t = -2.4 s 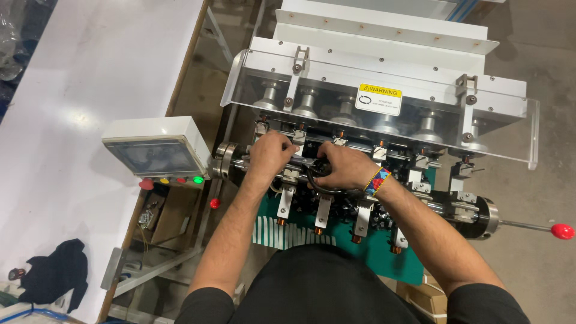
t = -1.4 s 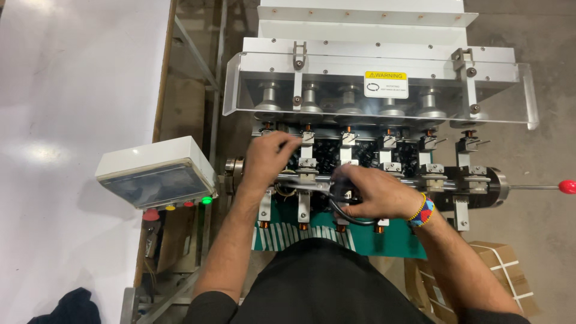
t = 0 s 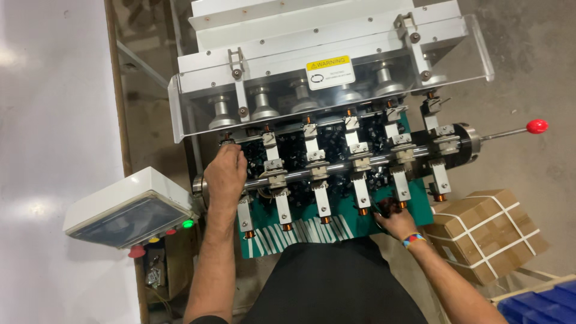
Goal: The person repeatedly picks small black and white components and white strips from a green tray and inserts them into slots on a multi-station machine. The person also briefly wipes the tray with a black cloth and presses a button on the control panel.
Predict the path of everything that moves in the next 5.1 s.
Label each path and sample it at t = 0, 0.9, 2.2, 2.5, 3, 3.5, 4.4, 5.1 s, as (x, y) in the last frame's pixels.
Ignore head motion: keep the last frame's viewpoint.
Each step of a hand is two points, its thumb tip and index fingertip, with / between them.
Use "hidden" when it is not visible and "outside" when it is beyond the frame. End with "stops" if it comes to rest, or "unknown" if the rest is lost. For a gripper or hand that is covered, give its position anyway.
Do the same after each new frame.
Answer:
copper coil on black bobbin: (441, 197) (421, 190) (408, 196) (347, 250) (322, 236) (334, 229) (329, 254) (334, 242)
white tape strip: hidden hidden (347, 231) (347, 231) (347, 231) (347, 231) (346, 228) (344, 250)
left hand: (245, 153)/(242, 148) (419, 191)/(432, 179) (365, 245)/(362, 230) (339, 267)/(344, 250) (320, 251)/(317, 232) (341, 246)/(340, 229) (339, 264)/(329, 248) (334, 252)/(335, 238)
right hand: (370, 210)/(373, 200) (392, 229)/(388, 217) (417, 198)/(410, 212) (350, 244)/(358, 265) (339, 265)/(335, 272) (349, 255)/(349, 261) (335, 216)/(332, 212) (345, 252)/(346, 238)

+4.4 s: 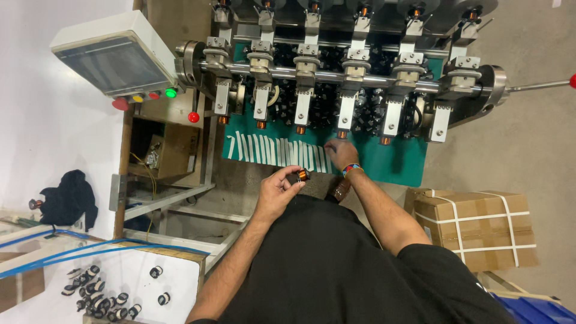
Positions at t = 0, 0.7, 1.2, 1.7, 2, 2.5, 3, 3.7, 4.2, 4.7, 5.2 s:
copper coil on black bobbin: (301, 176) (305, 163) (295, 169) (302, 165) (314, 167) (378, 176) (390, 156) stops
copper coil on black bobbin: (385, 140) (385, 140) (385, 140) (385, 140) (385, 140) (385, 140) (385, 140) (356, 163) (293, 155) (301, 173) (327, 157)
white tape strip: (328, 160) (312, 169) (299, 173) (306, 165) (317, 167) hidden hidden hidden hidden hidden hidden
left hand: (303, 183)/(300, 166) (301, 168)/(306, 153) (287, 163)/(299, 161) (294, 177)/(305, 146) (313, 178)/(319, 145) (362, 165)/(367, 145) (361, 144)/(359, 140) (336, 172)/(342, 155) (292, 164)/(292, 147) (300, 176)/(311, 167) (318, 163)/(321, 149)
right hand: (321, 144)/(320, 140) (311, 171)/(318, 159) (305, 174)/(306, 170) (314, 165)/(316, 160) (322, 166)/(324, 161) (373, 174)/(376, 172) (384, 169)/(385, 159) (362, 155)/(352, 172) (308, 155)/(299, 176) (315, 169)/(312, 174) (318, 178)/(317, 183)

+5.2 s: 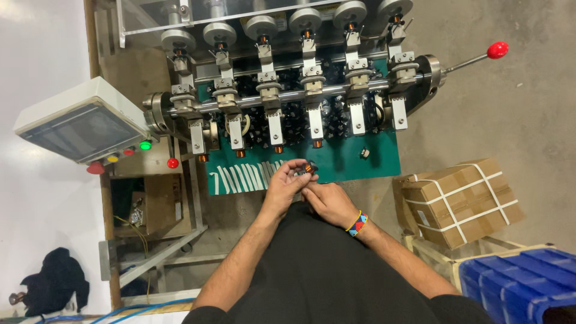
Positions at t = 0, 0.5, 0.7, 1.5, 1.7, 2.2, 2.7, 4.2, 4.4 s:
copper coil on black bobbin: (308, 168) (284, 188) (281, 191) (291, 181) (284, 174) (293, 182) (307, 182) (371, 155) (371, 155)
copper coil on black bobbin: (318, 144) (318, 144) (318, 144) (318, 144) (318, 144) (318, 144) (318, 144) (316, 156) (308, 170)
white tape strip: (304, 171) (304, 171) (304, 171) (303, 196) (297, 181) (291, 183) (311, 182) hidden hidden
left hand: (301, 176)/(300, 163) (289, 193)/(281, 181) (286, 196)/(278, 184) (293, 186)/(296, 171) (287, 179)/(290, 164) (287, 179)/(300, 176) (308, 195)/(307, 157) (308, 169)/(311, 171) (298, 175)/(294, 156)
right hand: (305, 190)/(305, 195) (300, 163)/(299, 150) (293, 159)/(292, 154) (302, 190)/(304, 183) (304, 197)/(303, 197) (303, 178)/(304, 169) (316, 179)/(316, 174) (313, 136)/(304, 144) (313, 162)/(311, 180)

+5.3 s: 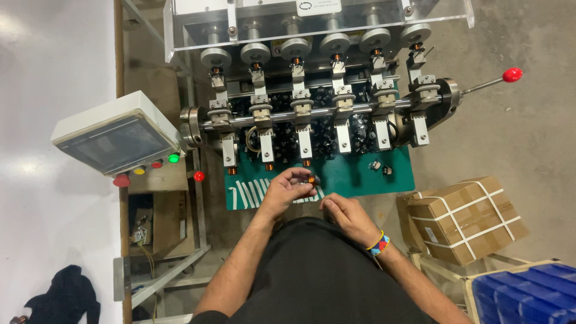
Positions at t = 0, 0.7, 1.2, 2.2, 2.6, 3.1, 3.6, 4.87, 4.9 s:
copper coil on black bobbin: (310, 179) (320, 182) (304, 205) (303, 182) (321, 195) (336, 194) (342, 196) (362, 173) (362, 173)
copper coil on black bobbin: (307, 163) (307, 163) (307, 163) (307, 163) (307, 163) (307, 163) (307, 163) (301, 194) (302, 199)
white tape strip: (320, 191) (320, 191) (318, 188) (313, 191) (319, 196) (340, 194) (344, 196) hidden hidden
left hand: (310, 188)/(312, 174) (317, 192)/(310, 180) (307, 209)/(298, 197) (307, 189)/(307, 173) (308, 190)/(321, 186) (337, 205)/(334, 177) (343, 191)/(328, 178) (298, 201)/(298, 185) (300, 204)/(301, 187)
right hand: (327, 200)/(324, 207) (329, 203)/(329, 208) (307, 175)/(307, 171) (323, 209)/(321, 209) (329, 191)/(329, 187) (344, 189)/(341, 187) (348, 198)/(344, 187) (306, 182)/(305, 202) (307, 185)/(308, 206)

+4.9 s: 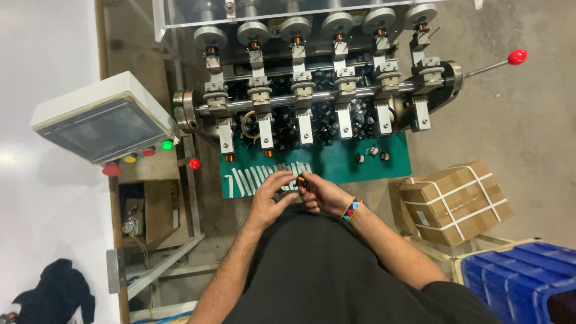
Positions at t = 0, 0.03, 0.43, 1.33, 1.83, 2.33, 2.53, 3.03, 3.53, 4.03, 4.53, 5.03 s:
copper coil on black bobbin: (301, 180) (302, 185) (310, 166) (339, 167) (293, 183) (290, 179) (309, 175) (322, 168) (321, 168) (330, 180) (312, 186) (318, 184)
white tape strip: (309, 168) (309, 168) (309, 168) (309, 168) (309, 168) (306, 192) (319, 195) (332, 174) (334, 170) (324, 182) (315, 184) hidden
left hand: (296, 188)/(296, 171) (298, 191)/(299, 174) (303, 177)/(301, 164) (328, 174)/(324, 162) (297, 189)/(287, 177) (300, 187)/(291, 172) (311, 186)/(309, 165) (325, 172)/(321, 156) (319, 169)/(317, 159) (316, 181)/(325, 176) (311, 196)/(309, 162) (320, 193)/(320, 176)
right hand: (305, 169)/(304, 189) (306, 171)/(307, 192) (323, 176)/(317, 190) (338, 191)/(336, 196) (307, 167)/(307, 157) (308, 189)/(307, 185) (317, 181)/(316, 170) (342, 189)/(338, 194) (353, 178)/(350, 178) (333, 176)/(330, 172) (318, 181)/(317, 175) (326, 181)/(327, 178)

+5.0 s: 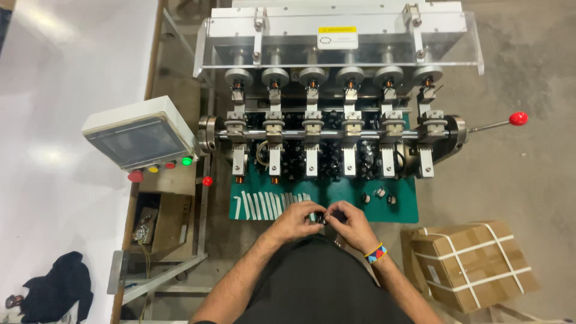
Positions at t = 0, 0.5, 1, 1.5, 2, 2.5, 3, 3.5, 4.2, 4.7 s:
copper coil on black bobbin: (320, 218) (349, 223) (363, 227) (371, 214) (377, 202) stops
copper coil on black bobbin: (275, 181) (275, 181) (275, 181) (271, 172) (274, 200) (293, 218) (313, 223) (324, 203) (284, 218) (311, 212)
white tape strip: (308, 198) (308, 198) (308, 198) (308, 198) (308, 198) (308, 198) (308, 198) (310, 204) (312, 214) (319, 234)
left hand: (320, 227)/(324, 210) (351, 231)/(349, 223) (342, 208)/(335, 214) (278, 173)/(273, 169) (269, 197)/(271, 196) (289, 226)/(295, 211) (311, 222)/(317, 211) (314, 212)/(311, 199) (291, 225)/(284, 213) (308, 220)/(312, 203)
right hand: (328, 217)/(330, 214) (353, 223)/(354, 221) (361, 230)/(363, 222) (359, 198)/(365, 195) (275, 177)/(269, 182) (301, 209)/(302, 229) (322, 218)/(321, 220) (324, 224)/(325, 232) (307, 203)/(308, 202) (318, 217)/(322, 207)

